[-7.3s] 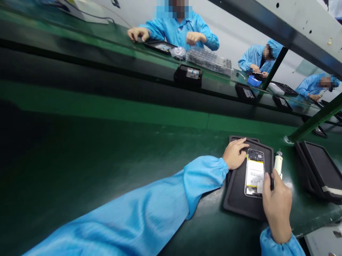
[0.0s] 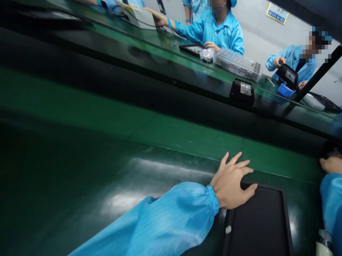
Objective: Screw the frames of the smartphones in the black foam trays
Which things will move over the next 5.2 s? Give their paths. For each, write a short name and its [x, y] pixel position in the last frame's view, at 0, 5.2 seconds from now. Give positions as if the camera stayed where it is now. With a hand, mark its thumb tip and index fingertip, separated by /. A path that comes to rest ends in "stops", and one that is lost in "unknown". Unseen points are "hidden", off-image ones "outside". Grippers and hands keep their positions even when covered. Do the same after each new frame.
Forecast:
black foam tray: [258, 228] outside
left hand: [256, 188]/[254, 172] outside/[277, 213]

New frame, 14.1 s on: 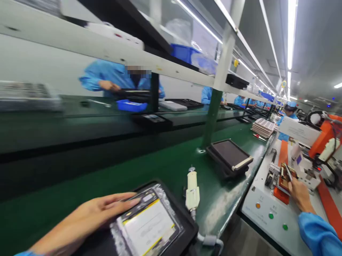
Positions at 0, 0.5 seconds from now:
smartphone with exposed battery and yellow tab: [287, 175] [236, 196]
right hand: [291, 181]/[290, 183] [243, 204]/[242, 194]

